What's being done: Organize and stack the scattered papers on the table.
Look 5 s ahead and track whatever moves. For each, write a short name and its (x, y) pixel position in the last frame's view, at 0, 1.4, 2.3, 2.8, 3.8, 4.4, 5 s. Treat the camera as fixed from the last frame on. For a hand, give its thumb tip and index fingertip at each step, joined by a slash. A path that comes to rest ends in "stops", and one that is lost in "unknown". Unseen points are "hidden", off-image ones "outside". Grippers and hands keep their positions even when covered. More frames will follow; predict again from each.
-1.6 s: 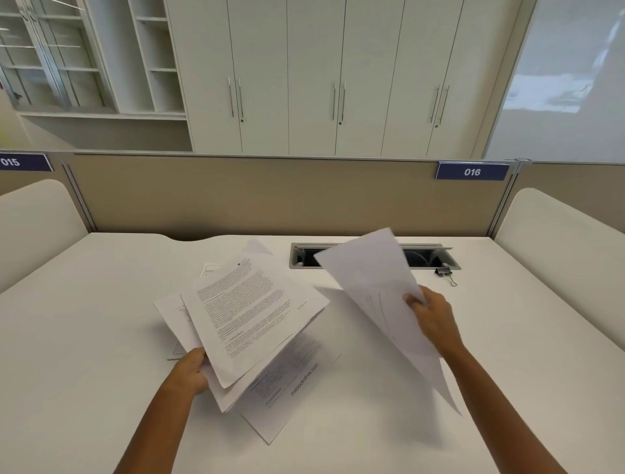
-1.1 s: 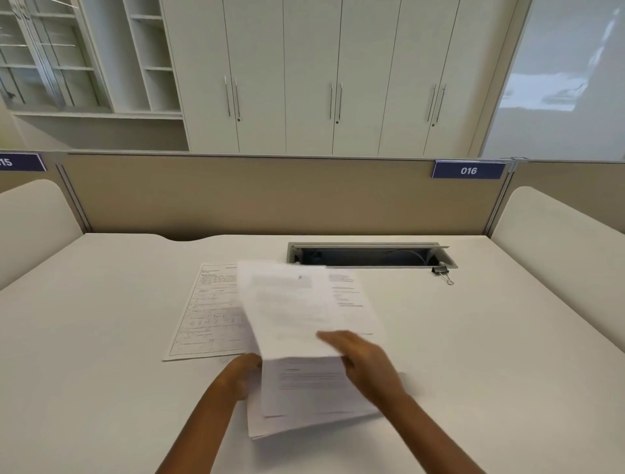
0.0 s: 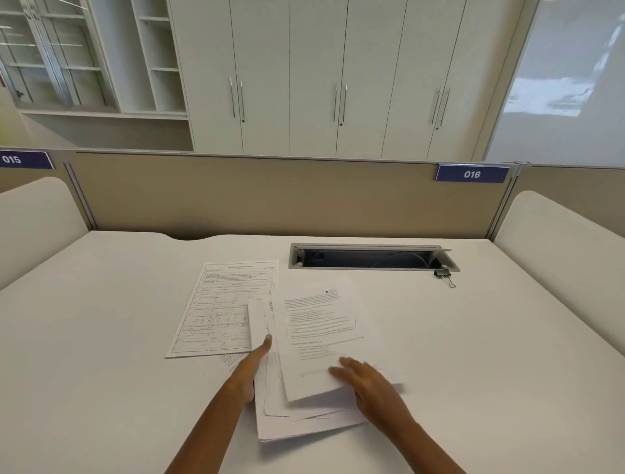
stack of printed papers: (317, 381) (339, 302) (341, 301) (342, 299) (385, 327) (388, 339) (370, 350)
text sheet with small logo: (322, 337) (341, 302) (341, 301) (342, 299) (385, 327) (388, 339) (372, 345)
printed sheet with two photos: (234, 362) (234, 362) (234, 362) (234, 362) (263, 371) (255, 372) (368, 268)
left hand: (276, 336)/(271, 337) (297, 228)/(307, 219) (319, 315)/(304, 293) (311, 328)/(294, 308) (304, 385)/(288, 345) (286, 371)/(286, 344) (338, 278)/(358, 260)
right hand: (357, 399)/(329, 378) (396, 272)/(413, 255) (383, 320)/(377, 310) (381, 344)/(378, 338) (419, 365)/(419, 359) (418, 372)/(420, 365) (402, 375)/(401, 368)

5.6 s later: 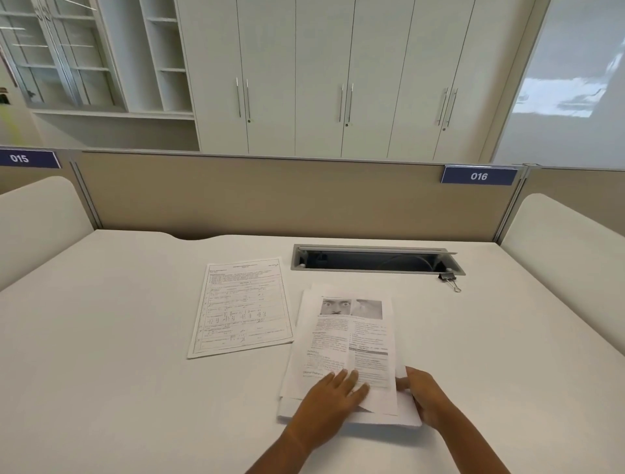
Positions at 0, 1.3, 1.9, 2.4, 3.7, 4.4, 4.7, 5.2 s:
stack of printed papers: (350, 366) (346, 316) (349, 316) (352, 319) (346, 341) (350, 356) (349, 356) (355, 374)
printed sheet with two photos: (349, 350) (348, 317) (349, 318) (352, 322) (348, 340) (352, 354) (350, 356) (355, 371)
exam sheet with border: (242, 306) (242, 306) (242, 306) (242, 306) (239, 306) (222, 312) (219, 311) (312, 320)
left hand: (335, 447)/(360, 410) (305, 302)/(304, 290) (296, 218)/(310, 224) (305, 281)/(302, 266) (277, 324)/(265, 318) (224, 390)/(236, 374) (236, 371)/(241, 350) (317, 377)/(328, 359)
right hand: (382, 387)/(380, 380) (386, 355)/(384, 341) (387, 327)/(391, 305) (405, 321)/(410, 296) (382, 381)/(378, 372) (382, 385)/(379, 379) stops

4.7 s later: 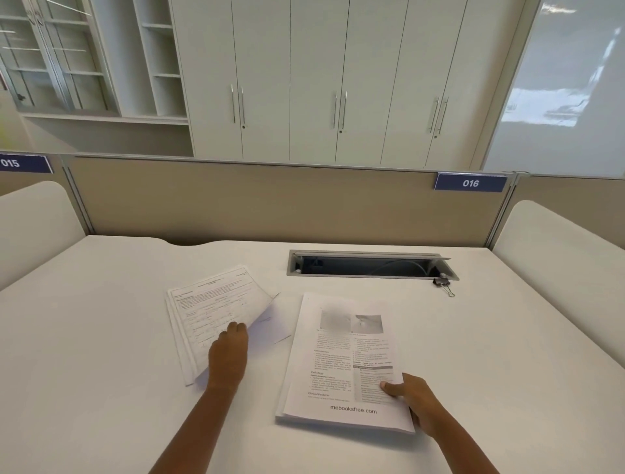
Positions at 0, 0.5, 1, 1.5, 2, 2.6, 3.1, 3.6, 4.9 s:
stack of printed papers: (346, 362) (353, 379) (346, 370) (345, 364) (341, 303) (342, 305) (341, 354) (342, 359) (342, 366)
printed sheet with two photos: (348, 362) (353, 376) hidden hidden hidden hidden hidden hidden hidden
exam sheet with border: (217, 318) (310, 326) (340, 356) (344, 357) (341, 304) (342, 305) (341, 354) (342, 358) (374, 420)
two-column sheet with diagrams: (271, 324) (271, 324) (271, 324) (271, 324) (271, 324) (271, 324) (224, 319) (225, 320) (338, 350)
left hand: (232, 378)/(238, 357) (315, 383)/(326, 365) (329, 433)/(339, 420) (347, 415)/(349, 405) (310, 308)/(305, 295) (311, 317)/(307, 308) (259, 356)/(235, 329) (236, 346)/(252, 309) (327, 441)/(345, 406)
right hand: (379, 391)/(375, 384) (380, 392)/(377, 385) (401, 358)/(378, 377) (382, 383)/(378, 376) (383, 338)/(381, 326) (380, 344)/(374, 333) (381, 379)/(377, 373) (379, 384)/(377, 379) (380, 367)/(369, 372)

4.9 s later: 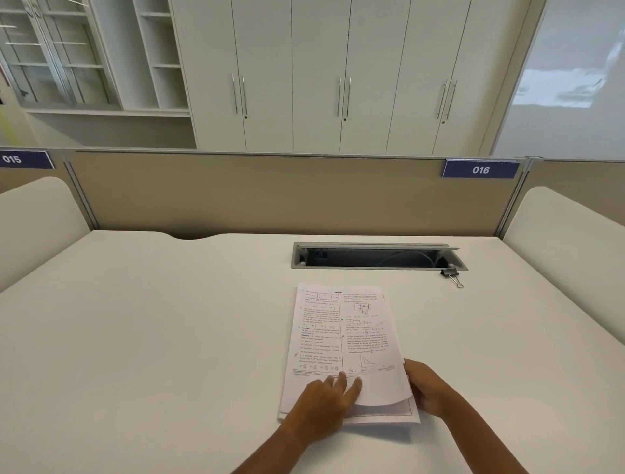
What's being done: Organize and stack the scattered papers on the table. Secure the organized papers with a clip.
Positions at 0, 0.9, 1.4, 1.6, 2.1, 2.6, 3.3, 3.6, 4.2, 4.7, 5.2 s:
stack of printed papers: (348, 360) (337, 305) (346, 307) (345, 306) (346, 303) (335, 312) (330, 343) (332, 345) (325, 344) stops
two-column sheet with diagrams: (344, 344) (335, 297) (346, 308) (346, 307) (346, 303) (335, 312) (330, 343) (332, 345) (325, 344) stops
left hand: (334, 435)/(351, 400) (307, 303)/(308, 296) (314, 286)/(313, 266) (318, 313)/(315, 289) (319, 337)/(310, 315) (313, 330)/(308, 324) (302, 348)/(279, 343) (293, 340)/(275, 336) (392, 302)/(379, 281) (419, 297)/(408, 278) (421, 313)/(410, 319)
right hand: (387, 361)/(375, 366) (380, 336)/(378, 322) (387, 317)/(399, 294) (385, 322)/(392, 306) (379, 343)/(385, 320) (381, 350)/(378, 341) (378, 365)/(376, 359) (391, 359)/(395, 358) (463, 318)/(450, 314) (470, 290)/(465, 295) (457, 279)/(464, 281)

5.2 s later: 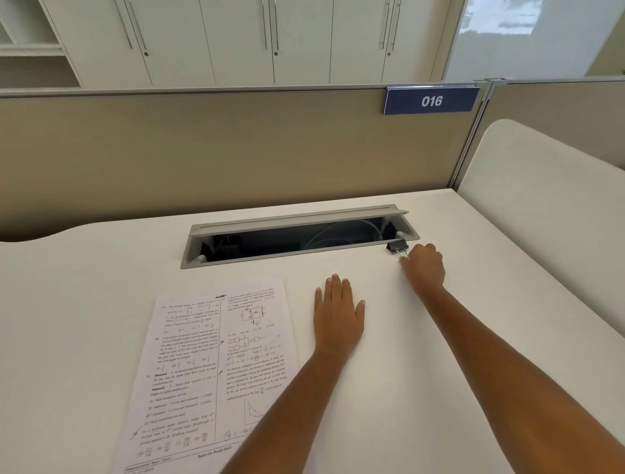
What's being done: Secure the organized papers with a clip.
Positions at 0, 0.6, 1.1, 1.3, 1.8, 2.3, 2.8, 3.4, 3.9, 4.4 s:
black binder clip: (397, 247) (386, 268) (288, 349) (235, 383) (165, 419) (155, 426) (161, 440) (194, 420) (222, 381) (201, 381)
left hand: (361, 313)/(349, 317) (359, 293)/(341, 275) (282, 316)/(305, 334) (237, 344)/(270, 360) (157, 372)/(194, 380) (161, 368)/(207, 375) (166, 374)/(217, 386) (189, 369)/(246, 407) (186, 368)/(227, 366) (185, 366)/(217, 372)
right hand: (406, 255)/(415, 255) (406, 278)/(402, 289) (298, 338)/(300, 352) (246, 371)/(243, 377) (177, 416)/(173, 414) (164, 426)/(141, 461) (167, 440)/(154, 473) (218, 382)/(208, 402) (257, 356)/(253, 377) (236, 367)/(230, 389)

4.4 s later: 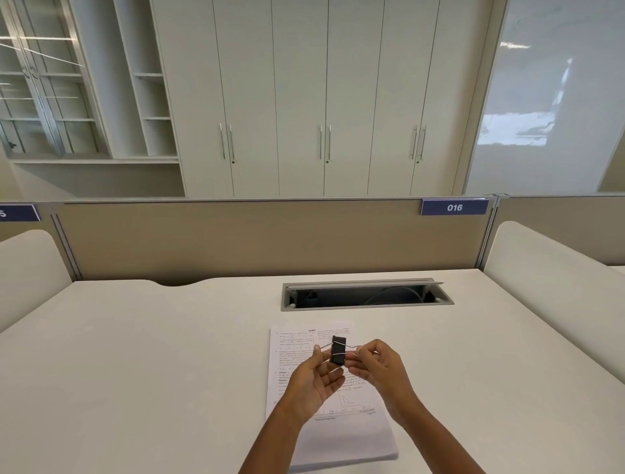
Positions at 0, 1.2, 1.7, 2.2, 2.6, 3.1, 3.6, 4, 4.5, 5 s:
stack of printed papers: (326, 395) (326, 395) (326, 395) (320, 393) (320, 390) (321, 386) (321, 380) (337, 353) (351, 338) (347, 338)
two-column sheet with diagrams: (326, 395) (326, 395) (326, 395) (320, 393) (320, 390) (321, 386) (321, 380) (337, 353) (351, 338) (347, 338)
black binder clip: (338, 351) (366, 365) (359, 389) (350, 401) (351, 400) (352, 403) (355, 396) (359, 294) (362, 246) (360, 238)
left hand: (322, 349)/(339, 354) (363, 364)/(360, 363) (319, 359)/(320, 362) (281, 375)/(271, 383) (286, 371)/(281, 378) (287, 343)/(288, 355) (296, 322)/(299, 329) (320, 289)/(325, 297) (333, 280)/(339, 285) (333, 277)/(336, 273)
right hand: (355, 346)/(355, 355) (389, 329)/(368, 353) (378, 357)/(361, 378) (362, 368)/(351, 388) (363, 370)/(351, 389) (363, 373)/(354, 392) (369, 367)/(359, 385) (382, 253)/(365, 281) (389, 199)/(376, 226) (383, 186)/(373, 216)

